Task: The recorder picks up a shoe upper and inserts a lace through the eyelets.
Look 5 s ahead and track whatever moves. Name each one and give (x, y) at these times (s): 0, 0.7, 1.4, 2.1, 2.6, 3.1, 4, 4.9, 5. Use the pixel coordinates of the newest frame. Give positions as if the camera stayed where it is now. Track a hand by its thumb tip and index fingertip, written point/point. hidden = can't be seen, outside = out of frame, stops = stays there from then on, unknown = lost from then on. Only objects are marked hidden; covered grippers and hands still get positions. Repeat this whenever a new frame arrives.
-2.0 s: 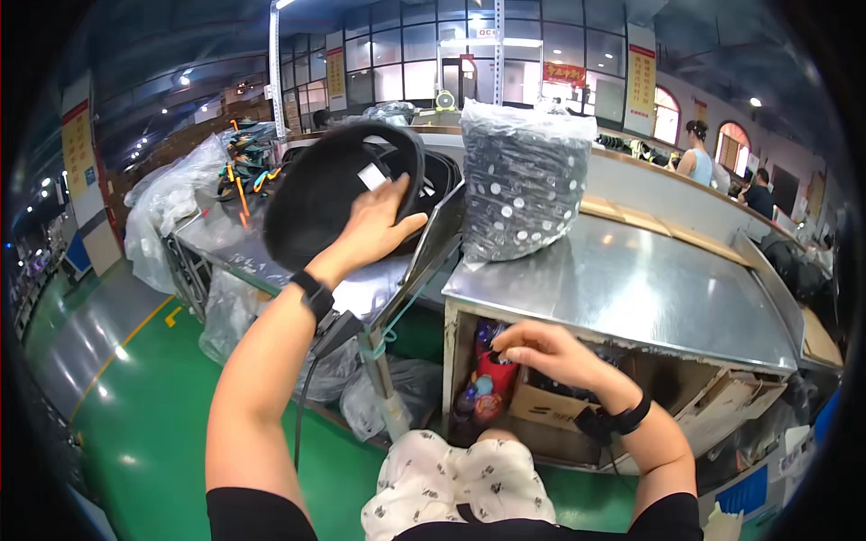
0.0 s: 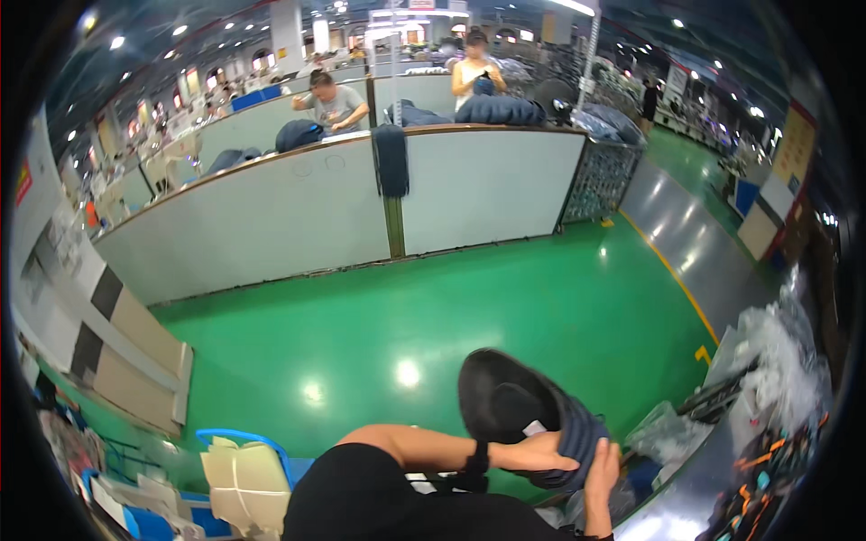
stack of navy shoe uppers: (528, 413) (430, 279) (293, 187) (326, 109) (353, 112) (364, 116) (389, 97) (389, 107) (389, 107)
left hand: (580, 466)/(585, 436) (478, 283)/(466, 279) (335, 176)/(324, 173) (344, 110)/(342, 106) (363, 109)/(365, 110) (370, 113)/(373, 118) (391, 99)/(398, 100) (371, 127)/(375, 131) (358, 122)/(364, 126)
right hand: (606, 441)/(605, 448) (488, 277)/(497, 286) (337, 179)/(338, 187) (353, 112)/(356, 114) (374, 112)/(376, 116) (380, 117)/(384, 120) (380, 101)/(386, 93) (401, 120)/(402, 117) (383, 119)/(384, 116)

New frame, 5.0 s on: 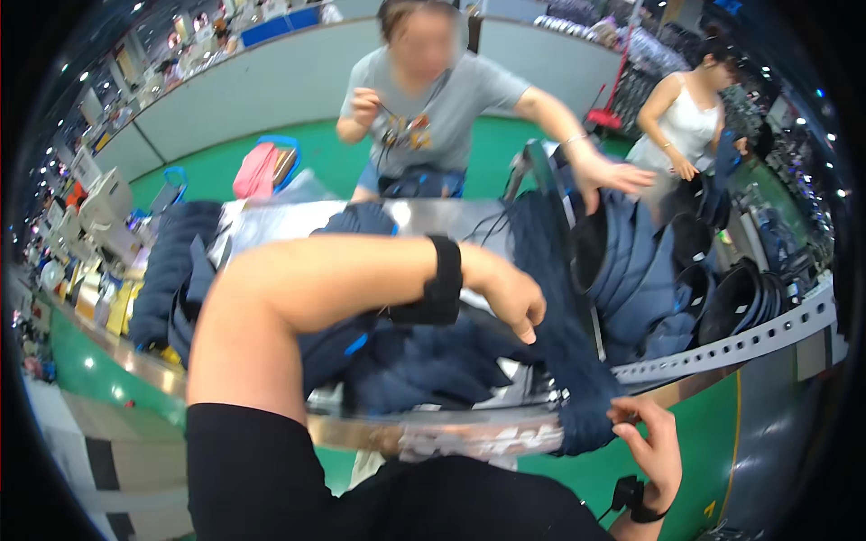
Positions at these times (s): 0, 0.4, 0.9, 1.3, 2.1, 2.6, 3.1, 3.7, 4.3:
stack of navy shoe uppers with blue tabs: (301, 413) (301, 413) (301, 329) (313, 358) (235, 291) (365, 200) (224, 261) (302, 260) (398, 327)
stack of navy shoe uppers with blue dots: (433, 362) (433, 362) (433, 362) (433, 362) (431, 365) (443, 352) (444, 341) stops
left hand: (529, 342)/(534, 319) (282, 403)/(297, 352) (295, 353)/(275, 322) (315, 364)/(322, 340) (223, 333)/(216, 313) (327, 230)/(358, 217) (203, 289)/(199, 271) (305, 334)/(304, 316) (404, 395)/(406, 365)
right hand: (617, 425)/(621, 402) (499, 399)/(502, 370) (422, 344)/(422, 303) (413, 358)/(409, 301) (427, 397)/(428, 353) (474, 331)/(469, 308) (467, 364)/(464, 326) (478, 236)/(467, 224) (498, 278)/(482, 279)

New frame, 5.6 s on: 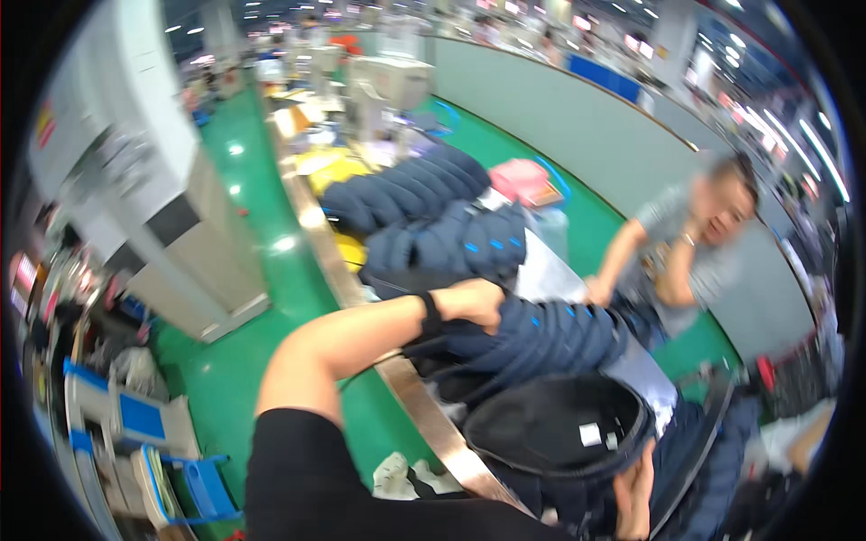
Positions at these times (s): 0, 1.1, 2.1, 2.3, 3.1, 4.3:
stack of navy shoe uppers with blue tabs: (562, 436) (562, 397) (521, 313) (542, 333) (535, 325) hidden
left hand: (489, 327)/(490, 310) (543, 461)/(556, 410) (481, 306)/(474, 275) (510, 313)/(504, 286) (490, 315)/(475, 267) unknown
right hand: (652, 444)/(630, 429) (610, 427)/(602, 418) outside (621, 532)/outside (638, 530)/(627, 535) outside

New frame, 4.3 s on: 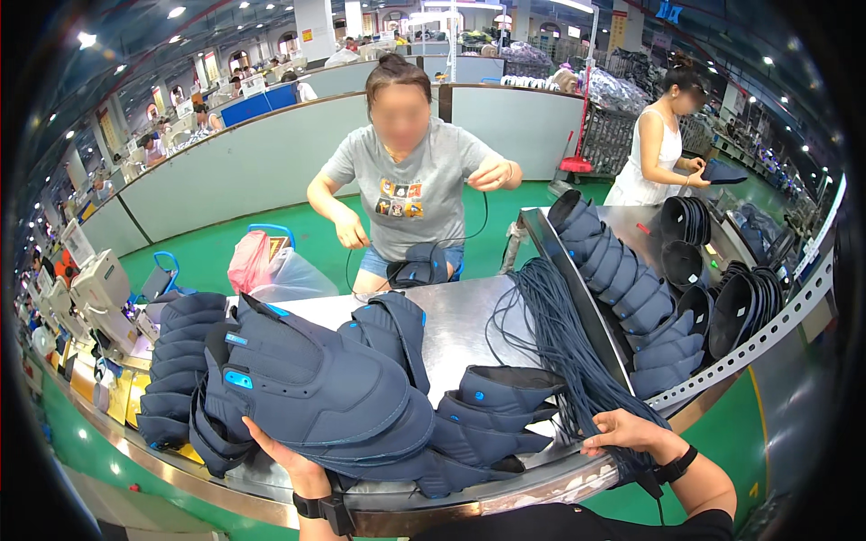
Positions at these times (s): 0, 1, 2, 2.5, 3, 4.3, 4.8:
stack of navy shoe uppers with blue tabs: hidden (322, 388) (327, 393) (323, 395) (355, 355) hidden hidden
small bunch of navy laces: (593, 426) (598, 428) (601, 432) (599, 435) (616, 433) (593, 439) (594, 449)
right hand: (587, 443)/(584, 439) (594, 445)/(592, 438) (597, 440)/(593, 438) (595, 441)/(592, 438) (610, 432)/(605, 430) (594, 446)/(589, 441) (596, 457)/(587, 454)

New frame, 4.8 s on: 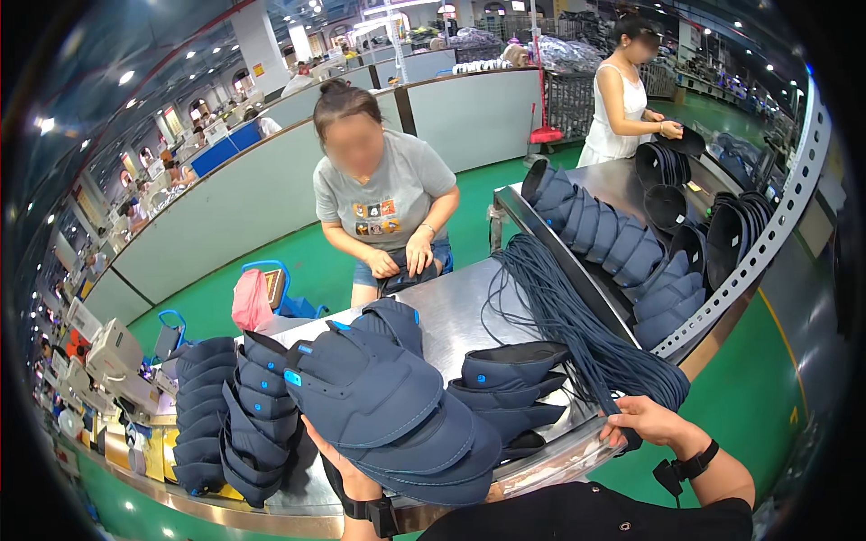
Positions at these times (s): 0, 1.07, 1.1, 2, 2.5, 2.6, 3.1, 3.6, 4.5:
stack of navy shoe uppers with blue tabs: hidden hidden hidden (395, 421) (404, 407) (405, 411) (404, 414) (399, 416) (463, 408)
small bunch of navy laces: (609, 410) (620, 453) (621, 457) (601, 474) (594, 479) (588, 479) (581, 493) (584, 498) (588, 507)
right hand: (612, 418)/(604, 416) (622, 468)/(611, 467) (621, 475)/(612, 473) outside/(625, 539) (687, 432)/(688, 423) (683, 421)/(684, 412) (646, 449)/(650, 442) (617, 510)/(624, 505) (617, 520)/(623, 520)

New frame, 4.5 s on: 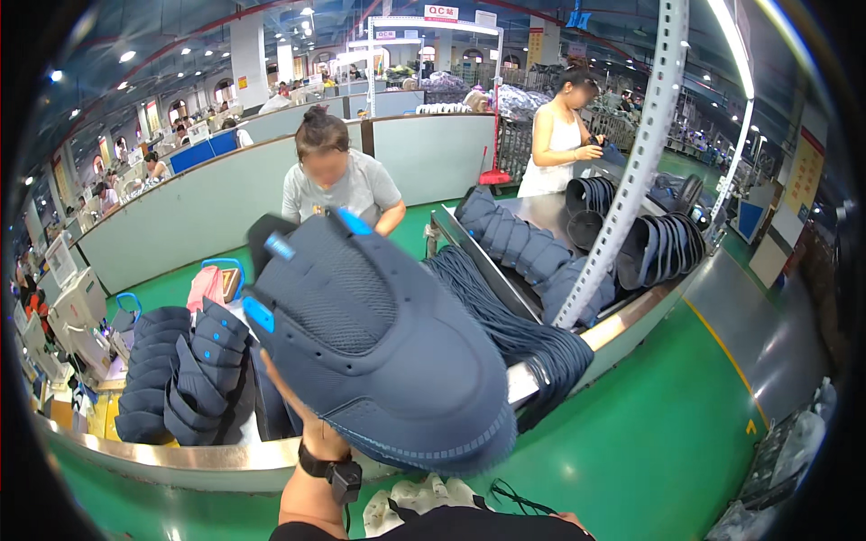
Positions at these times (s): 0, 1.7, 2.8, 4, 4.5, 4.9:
stack of navy shoe uppers with blue tabs: (379, 338) (675, 515) outside hidden hidden hidden
small bunch of navy laces: (521, 502) outside hidden hidden hidden hidden
left hand: (323, 393)/(321, 373) (675, 492)/(673, 490) outside unknown

